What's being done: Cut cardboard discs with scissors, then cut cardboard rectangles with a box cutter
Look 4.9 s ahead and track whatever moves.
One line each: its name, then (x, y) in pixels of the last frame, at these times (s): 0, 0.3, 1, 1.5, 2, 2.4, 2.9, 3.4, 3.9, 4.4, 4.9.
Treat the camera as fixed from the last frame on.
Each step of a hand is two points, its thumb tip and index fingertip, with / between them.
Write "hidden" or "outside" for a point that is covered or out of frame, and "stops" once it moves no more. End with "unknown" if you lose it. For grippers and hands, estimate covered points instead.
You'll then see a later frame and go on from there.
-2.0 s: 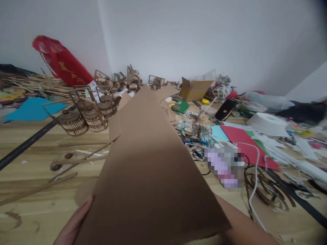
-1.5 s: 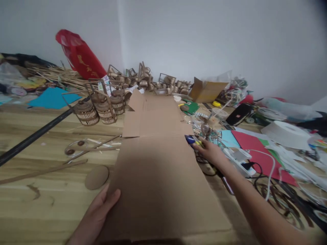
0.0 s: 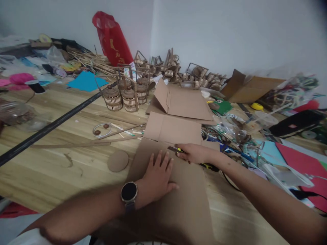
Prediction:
large brown cardboard sheet: (171, 187) (172, 183) (172, 178) (173, 179) (173, 180) (172, 179) (173, 181) stops
yellow and black box cutter: (181, 151) (174, 143) (169, 143) (169, 143) (165, 142) (165, 143) (169, 145) (169, 144) (174, 147) (179, 148) (184, 150)
left hand: (177, 186)/(172, 160) (179, 185)/(173, 161) (180, 186)/(173, 161) (180, 186)/(173, 161) (173, 173)/(166, 153) (173, 173)/(167, 154) (173, 173)/(166, 155) (172, 173)/(166, 155) (171, 172)/(166, 154) stops
right hand: (177, 153)/(177, 154) (171, 145)/(171, 144) (168, 144)/(169, 144) (168, 144)/(168, 143) (168, 142)/(166, 143) (170, 143)/(168, 144) (175, 145)/(172, 146) (176, 143)/(173, 146) (179, 145)/(177, 147) (185, 147)/(183, 149) (188, 149)/(188, 151)

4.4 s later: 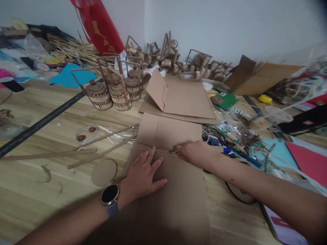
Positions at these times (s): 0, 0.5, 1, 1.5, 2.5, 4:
large brown cardboard sheet: (166, 192) (165, 192) (162, 197) (159, 204) (161, 202) (157, 209)
yellow and black box cutter: (175, 152) (181, 154) (182, 155) (181, 158) (188, 162) (207, 172)
left hand: (165, 181)/(160, 160) (164, 180)/(160, 160) (161, 180)/(158, 159) (171, 183)/(166, 159) (172, 184)/(169, 160) (171, 188)/(168, 163)
right hand: (182, 151)/(180, 153) (186, 154)/(186, 155) (187, 155)/(185, 155) (186, 159)/(184, 159) (195, 161)/(192, 161) (212, 174)/(209, 173)

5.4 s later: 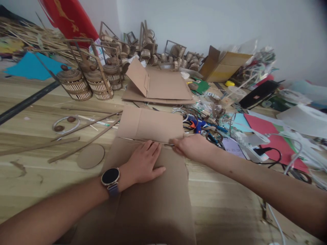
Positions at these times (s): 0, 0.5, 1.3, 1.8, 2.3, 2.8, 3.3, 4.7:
yellow and black box cutter: (173, 145) (170, 144) (186, 148) (189, 149) (200, 148) (177, 145) (188, 149) (145, 141)
left hand: (164, 169)/(160, 147) (164, 168)/(161, 146) (163, 167)/(160, 147) (163, 167)/(161, 147) (163, 167)/(159, 146) (163, 168)/(159, 146) (162, 167)/(159, 146) (158, 169)/(150, 148)
right hand: (175, 146)/(176, 146) (175, 145)/(174, 145) (190, 149)/(190, 150) (192, 151)/(193, 152) (201, 149)/(201, 150) (180, 147)/(180, 146) (192, 150)/(192, 150) (146, 142)/(151, 143)

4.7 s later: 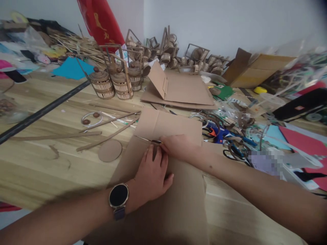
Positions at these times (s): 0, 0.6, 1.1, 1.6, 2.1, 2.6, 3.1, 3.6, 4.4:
large brown cardboard sheet: (161, 191) (161, 190) (161, 190) (162, 187) (158, 179) (171, 175) (183, 184) (199, 205) (217, 222)
yellow and black box cutter: (159, 143) (157, 142) (170, 146) (213, 151) (213, 146) (235, 139) (261, 153) (243, 132) (212, 155)
left hand: (171, 174)/(165, 151) (171, 173)/(165, 153) (170, 171)/(164, 153) (165, 164)/(160, 148) (153, 145)/(152, 148) (144, 139)/(142, 129) (154, 149)/(153, 142) (163, 149)/(163, 141) (153, 162)/(157, 155)
right hand: (161, 145)/(165, 146) (163, 145)/(164, 145) (180, 146)/(176, 147) (206, 152)/(206, 154) (195, 132)/(198, 135) (212, 120)/(223, 124) (219, 129)/(234, 137) (209, 116)/(209, 114) (180, 152)/(189, 152)

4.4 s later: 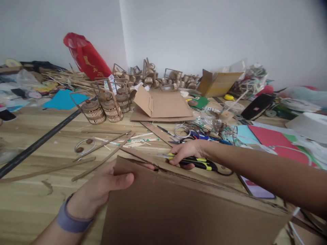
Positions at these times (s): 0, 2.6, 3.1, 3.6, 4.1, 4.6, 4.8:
large brown cardboard sheet: (184, 211) (164, 170) (169, 170) (167, 192) (168, 189) (173, 186) (173, 181)
yellow and black box cutter: (192, 161) (193, 106) (204, 152) (164, 176) (191, 186) (226, 200) (217, 179)
left hand: (136, 176)/(143, 170) (139, 160)/(135, 157) (140, 164)/(142, 159) (143, 196)/(147, 189) (131, 196)/(136, 181) (135, 214)/(143, 193) (135, 222)/(143, 195)
right hand: (167, 164)/(174, 162) (186, 90)/(186, 92) (177, 141)/(182, 144) (159, 178)/(160, 178) unknown

